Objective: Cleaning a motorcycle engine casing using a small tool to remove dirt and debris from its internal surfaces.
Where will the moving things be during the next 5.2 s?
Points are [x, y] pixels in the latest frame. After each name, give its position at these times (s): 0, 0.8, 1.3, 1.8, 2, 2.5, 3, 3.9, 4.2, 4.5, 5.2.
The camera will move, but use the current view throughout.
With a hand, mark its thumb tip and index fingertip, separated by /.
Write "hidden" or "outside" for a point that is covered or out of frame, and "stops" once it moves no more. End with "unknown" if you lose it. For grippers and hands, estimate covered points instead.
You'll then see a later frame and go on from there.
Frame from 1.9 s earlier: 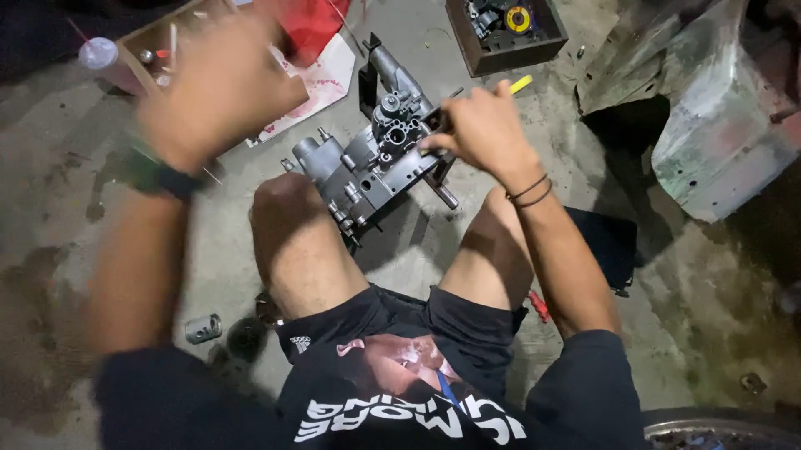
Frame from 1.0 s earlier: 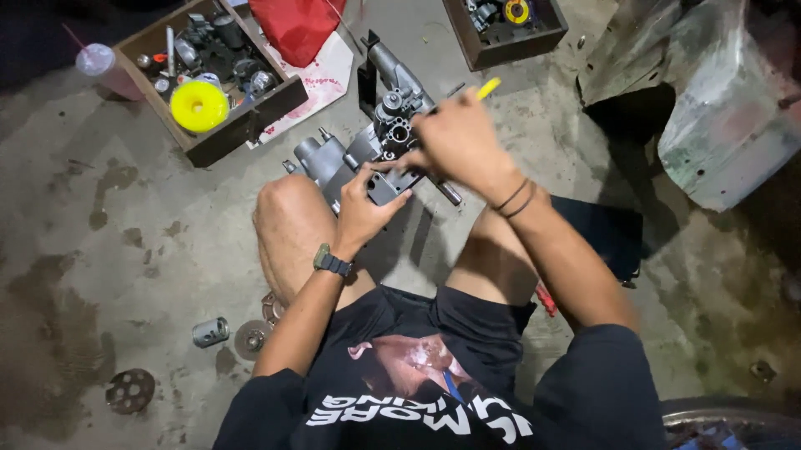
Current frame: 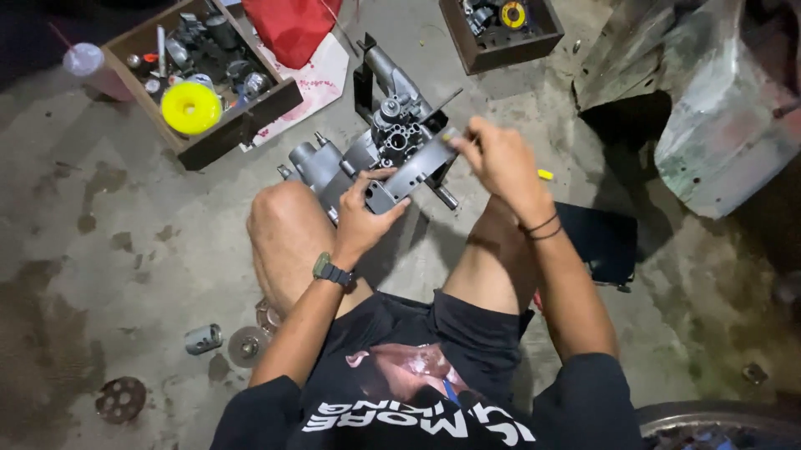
small yellow-handled wire brush: [498, 155] [485, 191] [505, 158] [470, 178] [505, 152] [473, 182] [499, 166] [497, 151] [483, 126] [478, 120] [491, 147]
right hand: [457, 144]/[470, 143] [446, 182]/[455, 184] [468, 138]/[478, 142] [434, 169]/[445, 172] [468, 134]/[478, 138] [440, 163]/[447, 166] [466, 140]/[477, 146] [458, 140]/[475, 143] [445, 144]/[451, 143] [438, 144]/[453, 143] [454, 153]/[464, 154]

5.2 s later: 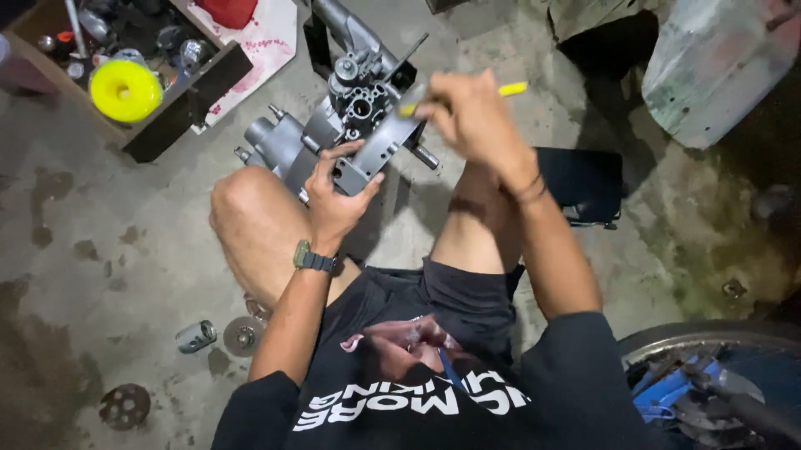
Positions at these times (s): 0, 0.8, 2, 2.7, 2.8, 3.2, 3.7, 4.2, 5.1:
small yellow-handled wire brush: [463, 99] [470, 66] [453, 81] [450, 83] [470, 67] [472, 69] [463, 78] [451, 86] [481, 62]
right hand: [422, 110]/[433, 110] [435, 83]/[450, 83] [413, 100]/[427, 104] [412, 104]/[434, 103] [433, 81]/[456, 84] [439, 79]/[456, 86] [425, 94]/[443, 97] [412, 104]/[432, 106] [440, 77]/[461, 80]

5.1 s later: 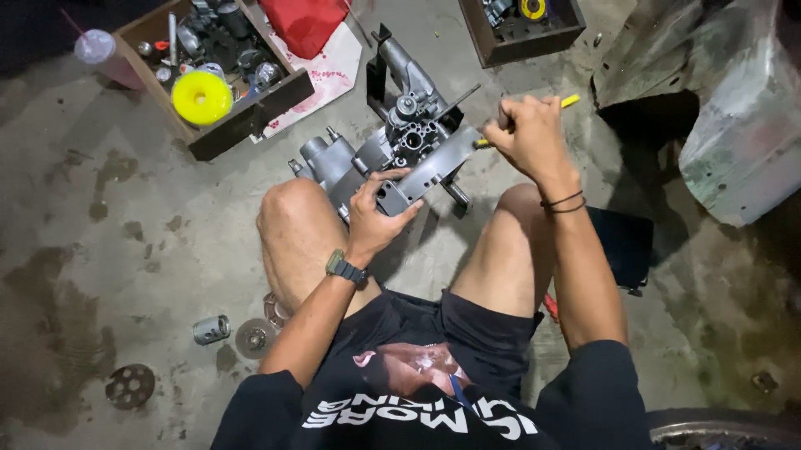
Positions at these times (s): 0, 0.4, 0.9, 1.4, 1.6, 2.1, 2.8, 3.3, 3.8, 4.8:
small yellow-handled wire brush: [526, 121] [524, 120] [496, 126] [522, 112] [503, 120] [515, 119] [517, 115] [509, 119] [505, 130] [492, 139]
right hand: [487, 129]/[505, 134] [485, 129]/[503, 131] [456, 140]/[475, 141] [487, 120]/[501, 123] [463, 132]/[483, 134] [477, 129]/[493, 131] [476, 126]/[494, 128] [472, 128]/[489, 131] [468, 136]/[483, 141] [455, 147]/[467, 155]

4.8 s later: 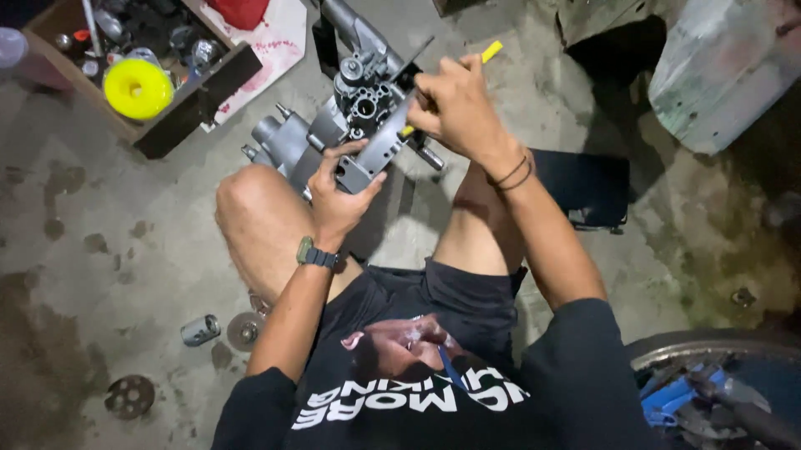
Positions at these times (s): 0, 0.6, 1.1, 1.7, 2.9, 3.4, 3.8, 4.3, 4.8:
small yellow-handled wire brush: [451, 90] [457, 83] [480, 61] [476, 58] [447, 72] [433, 102] [430, 118] [447, 118] [457, 165]
right hand: [412, 104]/[426, 112] [419, 100]/[430, 105] [440, 68]/[460, 76] [435, 71]/[455, 76] [398, 97]/[413, 91] [386, 139]/[397, 120] [383, 145]/[397, 133] [394, 133]/[410, 129] [412, 164]/[432, 166]

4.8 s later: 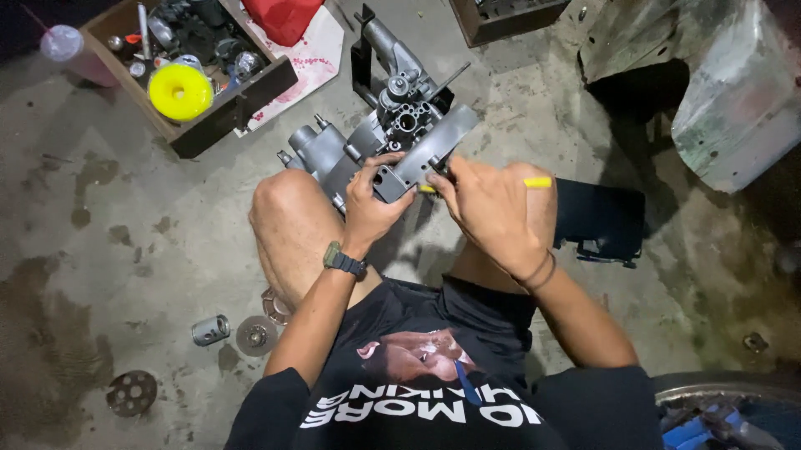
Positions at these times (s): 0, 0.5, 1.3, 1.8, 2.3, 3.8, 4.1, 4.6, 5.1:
small yellow-handled wire brush: [483, 185] [477, 214] [445, 216] [440, 203] [440, 202] hidden [480, 102] [484, 93] [469, 100]
left hand: [415, 188]/[399, 161] [414, 183]/[395, 157] [415, 193]/[398, 161] [414, 190]/[399, 157] [413, 190]/[403, 157] [418, 190]/[402, 161] [414, 192]/[403, 159] [393, 205]/[381, 167] [390, 207]/[376, 159]
right hand: [440, 181]/[459, 184] [449, 197]/[454, 186] [419, 204]/[422, 203] [419, 192]/[414, 189] [417, 198]/[420, 180] [447, 117]/[464, 104] [430, 133]/[455, 110] [438, 121]/[461, 105] [426, 125]/[439, 110]

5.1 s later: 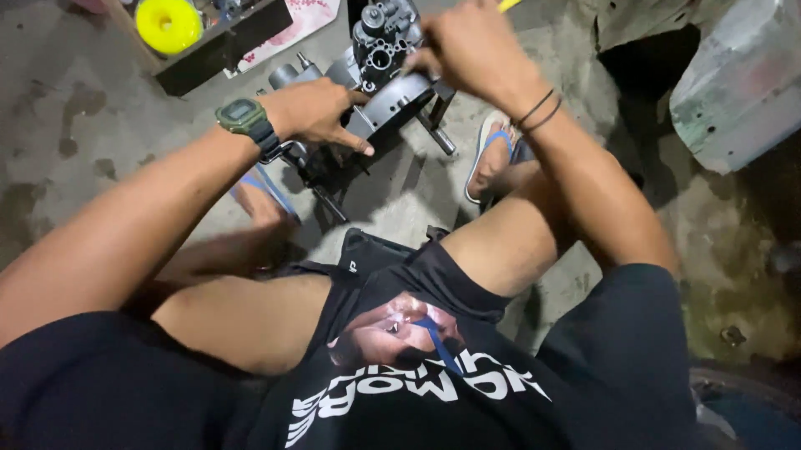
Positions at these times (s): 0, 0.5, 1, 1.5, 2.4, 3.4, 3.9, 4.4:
small yellow-handled wire brush: [461, 35] [445, 35] [482, 15] [485, 19] [493, 29] [509, 36] [471, 89] [511, 71]
left hand: [368, 152]/[359, 100] [378, 137]/[375, 94] [376, 141]/[371, 98] [365, 144]/[354, 104] [363, 141]/[347, 95] [359, 128]/[337, 95] [384, 101]/[393, 30] [364, 46]/outside
right hand: [411, 61]/[428, 45] [394, 79]/[419, 57] [428, 45]/[452, 42] [438, 28]/[457, 34] [447, 35]/[469, 37] [470, 19]/[486, 38] [441, 73]/[440, 66] [485, 48]/[492, 54]

